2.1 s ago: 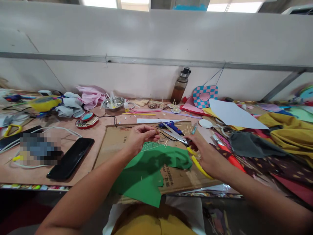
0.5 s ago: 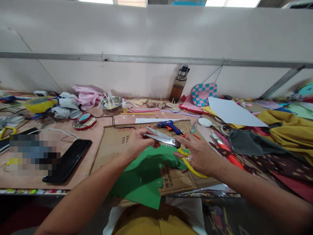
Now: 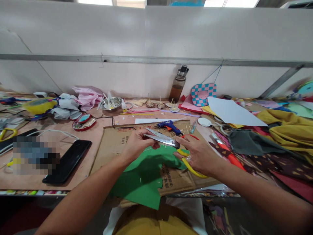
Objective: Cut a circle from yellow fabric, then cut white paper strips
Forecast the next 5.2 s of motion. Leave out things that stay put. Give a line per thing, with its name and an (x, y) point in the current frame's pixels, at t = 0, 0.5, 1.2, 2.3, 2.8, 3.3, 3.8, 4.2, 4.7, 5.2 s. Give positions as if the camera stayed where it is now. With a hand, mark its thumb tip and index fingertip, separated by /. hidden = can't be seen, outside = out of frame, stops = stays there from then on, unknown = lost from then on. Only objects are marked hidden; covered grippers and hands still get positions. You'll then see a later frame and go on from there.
scissors with red and yellow handles: (176, 144) (179, 145) (170, 154) stops
left hand: (158, 142)/(158, 141) (156, 133)/(152, 133) (156, 130)/(149, 133) (156, 133)/(152, 131) (159, 134)/(152, 133) (159, 135)/(151, 133) (157, 135)/(154, 134) (161, 138)/(158, 136) (162, 139)/(159, 139) (161, 140)/(158, 135)
right hand: (175, 152)/(172, 143) (176, 152)/(176, 145) (151, 140)/(155, 134) (159, 129)/(160, 136) (154, 137)/(156, 138) (154, 136)/(157, 138) (162, 128)/(164, 130) (160, 129)/(161, 132) stops

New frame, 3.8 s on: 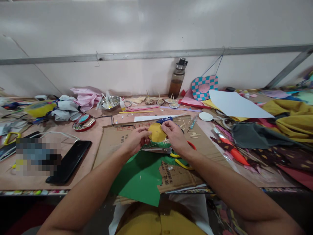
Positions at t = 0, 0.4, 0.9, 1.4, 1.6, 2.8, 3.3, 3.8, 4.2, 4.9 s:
yellow fabric circle: (157, 132) (156, 133) (156, 134) (155, 132) (155, 132) (155, 132) (154, 132) (152, 129) (144, 125) (126, 113)
left hand: (155, 133)/(152, 132) (158, 136)/(156, 134) (159, 137)/(157, 136) (158, 137)/(156, 132) (158, 138)/(156, 132) (156, 132)/(155, 132) (156, 134)/(155, 131) (153, 130)/(152, 128) (145, 124)/(145, 123) (125, 114)/(125, 112)
right hand: (159, 126)/(162, 128) (158, 126)/(159, 129) (156, 129)/(159, 132) (156, 128)/(160, 130) (156, 128)/(160, 130) (157, 127)/(160, 130) (156, 127)/(160, 130) (161, 122)/(164, 124) (199, 106)/(202, 107) (225, 119)/(224, 119)

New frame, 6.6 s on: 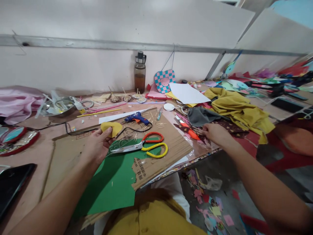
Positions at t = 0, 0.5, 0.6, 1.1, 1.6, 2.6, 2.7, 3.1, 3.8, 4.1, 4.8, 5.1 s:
yellow fabric circle: (111, 129) (119, 132) (120, 132) (119, 134) (119, 134) (111, 143) stops
thin wooden stick: (201, 129) (178, 124) (167, 131) (134, 130) (132, 132) (133, 133) (131, 134) (123, 133) (121, 136) (121, 140) (121, 141) (122, 142)
left hand: (111, 129)/(112, 126) (119, 134)/(120, 131) (121, 135)/(120, 131) (123, 136)/(123, 134) (123, 136)/(122, 134) (112, 139)/(109, 134) (114, 135)/(111, 130) (122, 134)/(120, 133) (116, 133)/(121, 130) (117, 134)/(118, 134) (119, 134)/(120, 134) (121, 136)/(122, 136)
right hand: (202, 131)/(202, 133) (174, 132)/(173, 125) (154, 130)/(157, 129) (129, 129)/(128, 133) (128, 133)/(126, 136) (135, 124)/(138, 130) (134, 124)/(137, 130) (128, 132)/(129, 133) (122, 145)/(124, 149) (122, 148)/(124, 154) (120, 152)/(127, 151) (120, 152)/(125, 152)

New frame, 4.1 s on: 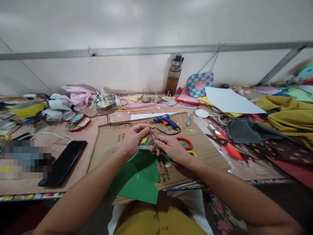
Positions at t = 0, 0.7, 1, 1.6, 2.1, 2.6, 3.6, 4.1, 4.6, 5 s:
thin wooden stick: (152, 135) (152, 136) (152, 138) (151, 139) (143, 131) (136, 124) (130, 129) (134, 129) (150, 134) (156, 135)
left hand: (151, 129)/(150, 129) (153, 130)/(152, 130) (154, 131)/(153, 132) (154, 131)/(149, 134) (146, 123)/(146, 124) (140, 118)/(141, 117) (130, 121)/(127, 124) (133, 117)/(128, 120) (153, 130)/(149, 130) (160, 130)/(157, 133)
right hand: (152, 143)/(153, 149) (150, 146)/(156, 148) (150, 146)/(153, 148) (150, 149)/(151, 150) (159, 134)/(159, 137) (157, 142)/(154, 144) (157, 142)/(155, 146) (157, 143)/(154, 145) (154, 139)/(152, 137) (154, 139)/(153, 141)

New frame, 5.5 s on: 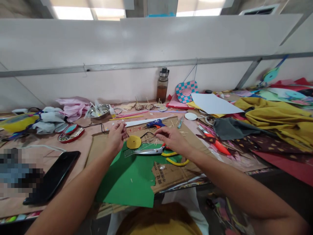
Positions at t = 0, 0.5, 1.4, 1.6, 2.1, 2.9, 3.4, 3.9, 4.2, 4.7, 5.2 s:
scissors with red and yellow handles: (161, 151) (161, 151) (161, 151) (161, 151) (161, 151) (161, 151) (161, 151) (167, 149) (171, 148) (184, 148) (183, 151)
thin wooden stick: (122, 131) (128, 136) (121, 140) (127, 131) (124, 140) (124, 140) (124, 140) (124, 140) (124, 140) (124, 140) hidden
white paper sheet with line drawing: (214, 104) (214, 104) (214, 101) (211, 100) (165, 123) (167, 130) (166, 131) (169, 122) (172, 123) (172, 129) (169, 106)
green paper sheet: (131, 175) (131, 175) (131, 175) (131, 175) (131, 175) (131, 175) (131, 175) (131, 175) (131, 175) (152, 175) (149, 175)
left hand: (127, 122)/(125, 126) (127, 133)/(127, 136) (127, 131)/(124, 134) (127, 126)/(125, 126) (164, 144)/(164, 133) (155, 140)/(152, 143) (155, 150)/(155, 152) (153, 131)/(150, 133) (151, 132)/(150, 132) (152, 140)/(153, 141) (140, 122)/(138, 125)
right hand: (156, 136)/(154, 137) (225, 124)/(221, 125) (214, 107)/(213, 109) (216, 97)/(214, 97) (163, 141)/(162, 139) (180, 143)/(180, 147) (180, 147)/(180, 149) unknown

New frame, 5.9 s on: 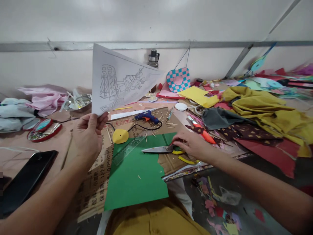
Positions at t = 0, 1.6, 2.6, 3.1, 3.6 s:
white paper sheet with line drawing: (121, 80) (129, 95) (130, 97) (126, 95) (120, 93)
left hand: (96, 112)/(95, 117) (101, 119)/(101, 122) (102, 119)/(100, 122) (98, 117)/(96, 120) (96, 114)/(96, 118)
right hand: (173, 143)/(171, 144) (144, 135)/(147, 135) (145, 138)/(141, 139) (164, 125)/(163, 126) (180, 120)/(182, 117)

